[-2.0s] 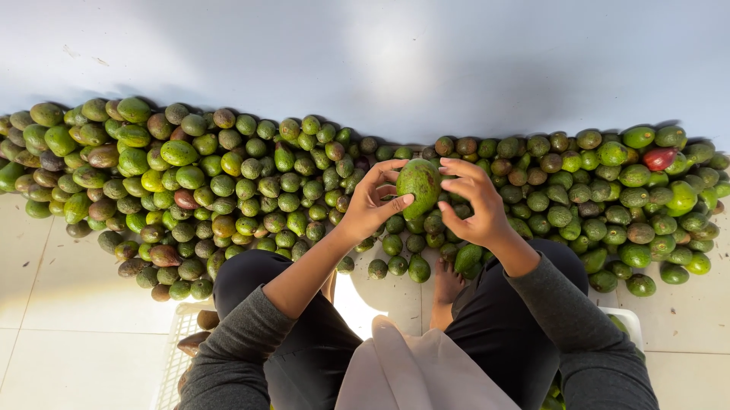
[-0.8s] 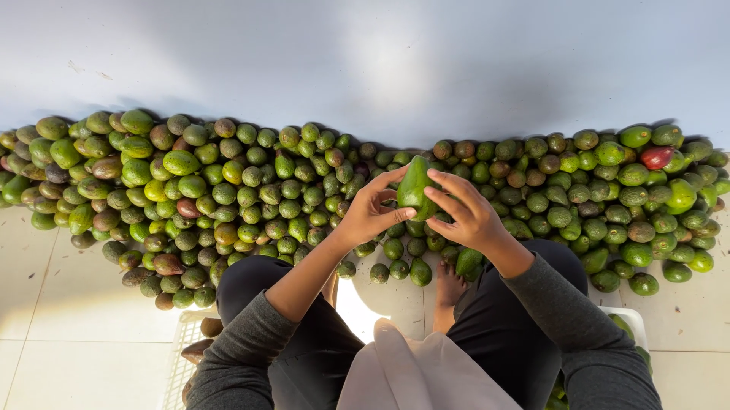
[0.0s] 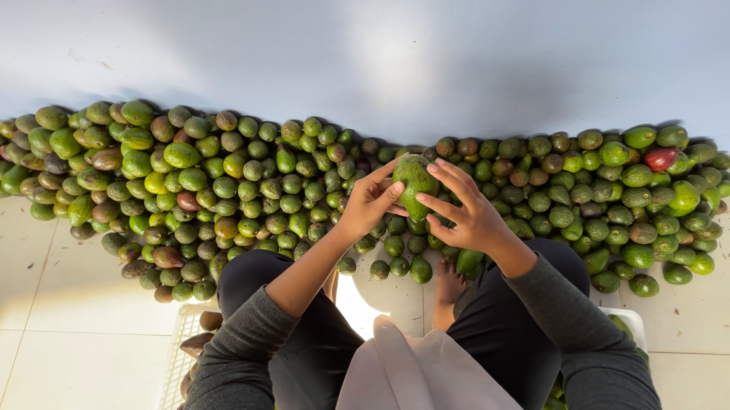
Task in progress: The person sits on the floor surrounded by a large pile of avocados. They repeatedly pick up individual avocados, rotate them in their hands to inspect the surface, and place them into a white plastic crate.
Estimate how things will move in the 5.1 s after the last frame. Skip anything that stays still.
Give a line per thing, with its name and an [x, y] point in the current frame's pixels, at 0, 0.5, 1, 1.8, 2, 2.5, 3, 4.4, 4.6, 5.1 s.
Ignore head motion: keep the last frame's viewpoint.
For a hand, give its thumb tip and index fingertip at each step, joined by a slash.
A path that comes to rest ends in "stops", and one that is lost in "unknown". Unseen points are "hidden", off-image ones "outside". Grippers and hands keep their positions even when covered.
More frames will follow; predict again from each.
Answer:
large bright green avocado: [415, 184] [423, 191] [425, 185] [436, 192] [495, 195] [614, 324] outside hidden hidden hidden
left hand: [403, 185]/[407, 156] [430, 211]/[423, 160] [404, 191]/[417, 164] [411, 192]/[419, 169] [412, 193]/[424, 176] [421, 206]/[435, 196] [416, 214]/[424, 206] [385, 263]/[390, 230] [386, 267]/[391, 232] [379, 250]/[380, 208]
right hand: [427, 211]/[414, 198] [435, 208]/[446, 176] [431, 210]/[422, 197] [438, 206]/[452, 161] [529, 176]/[502, 152] [678, 337]/[651, 301] outside [433, 115]/[431, 112] [371, 131]/[370, 125] [319, 148]/[332, 134]

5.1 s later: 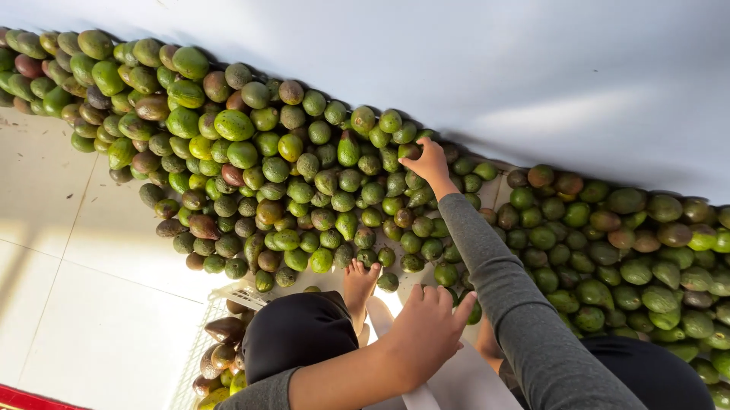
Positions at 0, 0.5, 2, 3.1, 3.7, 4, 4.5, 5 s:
small dark green avocado: [409, 151] [424, 153] [530, 304] [553, 286] [542, 297] [542, 298] [554, 282] [533, 269]
left hand: [460, 345]/[474, 292] [456, 315]/[465, 265] [554, 361]/[556, 291] [554, 348]/[586, 297] [545, 338]/[576, 296] [548, 348]/[571, 295] [552, 347]/[567, 283] [544, 325]/[545, 265]
right hand: [399, 158]/[417, 142] [418, 162]/[427, 146] [537, 341]/[556, 303] [548, 317]/[580, 270] [544, 340]/[574, 307] [557, 334]/[578, 297] [559, 321]/[594, 277] [538, 322]/[578, 281]

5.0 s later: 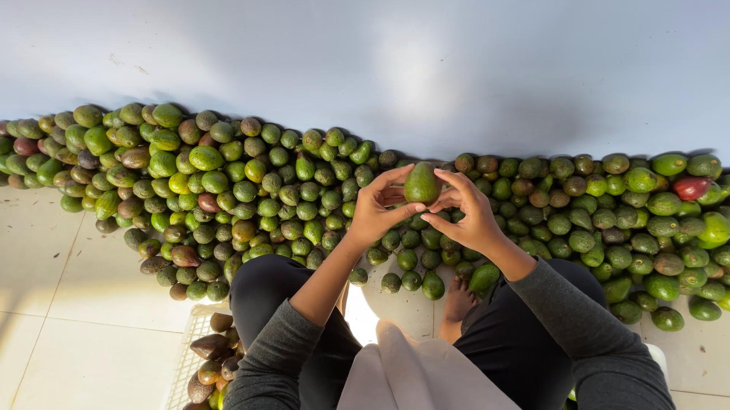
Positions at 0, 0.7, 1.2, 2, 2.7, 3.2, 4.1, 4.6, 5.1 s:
small dark green avocado: [422, 184] [405, 173] [214, 258] [245, 374] [221, 323] stops
reddish-brown pear-shaped avocado: hidden hidden hidden hidden hidden hidden [245, 233] [237, 239] [247, 172]
left hand: [424, 206]/[413, 164] [411, 203]/[385, 156] [205, 275]/[156, 300] [233, 384]/[228, 390] [233, 249]/[237, 244] [241, 234]/[226, 235] [259, 236]/[229, 226] [248, 232]/[227, 238] [269, 191]/[232, 158]
right hand: [427, 214]/[438, 171] [412, 211]/[415, 163] [400, 219]/[394, 185] [381, 238]/[368, 215] [385, 245]/[374, 225] [411, 246]/[397, 226] [412, 259]/[401, 240] [407, 255]/[395, 233] [402, 260]/[387, 240]

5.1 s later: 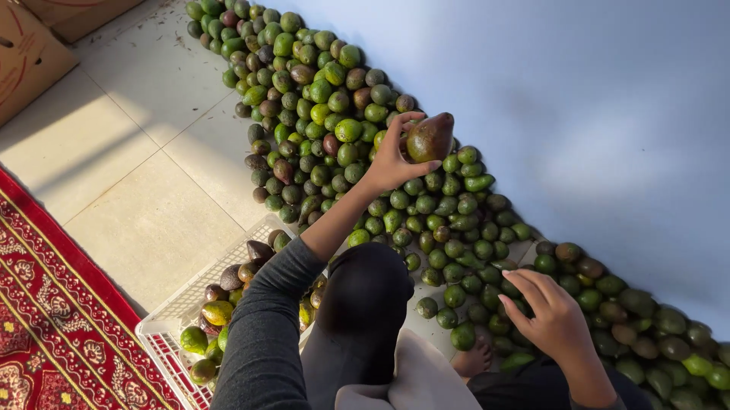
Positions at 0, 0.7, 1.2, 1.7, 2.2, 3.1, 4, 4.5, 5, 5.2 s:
reddish-brown pear-shaped avocado: [429, 138] [563, 250] [563, 263] [556, 268] [561, 263] [572, 267] [579, 276] [566, 267] [574, 277] [568, 279]
left hand: [438, 165]/[423, 119] [561, 285]/[575, 224] [563, 294]/[585, 236] [553, 301]/[591, 252] [549, 290]/[577, 235] [569, 293]/[606, 247] [566, 303]/[614, 266] [568, 276]/[583, 233] [560, 305]/[613, 257] [557, 301]/[600, 270]
right hand: [503, 300]/[504, 274] [548, 284]/[606, 252] [540, 288]/[595, 249] [549, 293]/[578, 254] [555, 284]/[585, 252] [551, 290]/[590, 254] [556, 297]/[604, 253] [539, 284]/[583, 270] [553, 309]/[599, 259] [563, 304]/[588, 256]

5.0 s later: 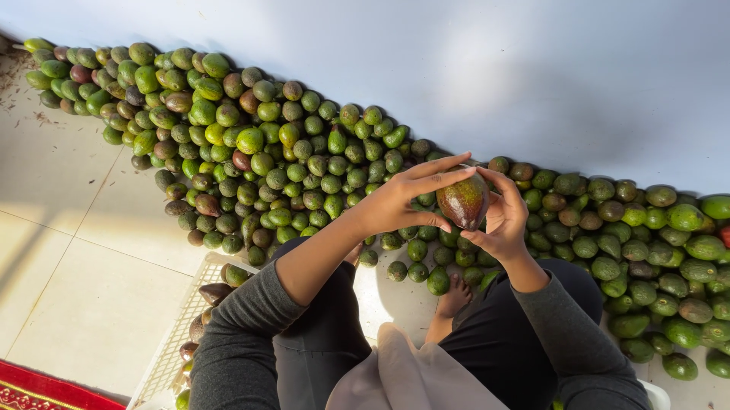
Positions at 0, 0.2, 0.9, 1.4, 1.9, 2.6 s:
reddish-brown pear-shaped avocado: [463, 198] [460, 201] [462, 196] [446, 188] [452, 185] [452, 194]
left hand: [456, 230]/[474, 169] [456, 226]/[473, 185] [459, 228]/[472, 173] [445, 182]/[451, 156] [451, 204]/[449, 146] [452, 217]/[458, 165]
right hand: [461, 234]/[484, 170] [467, 226]/[475, 171] [455, 228]/[483, 172] [447, 211]/[468, 174] [463, 209]/[477, 164] [463, 213]/[480, 176]

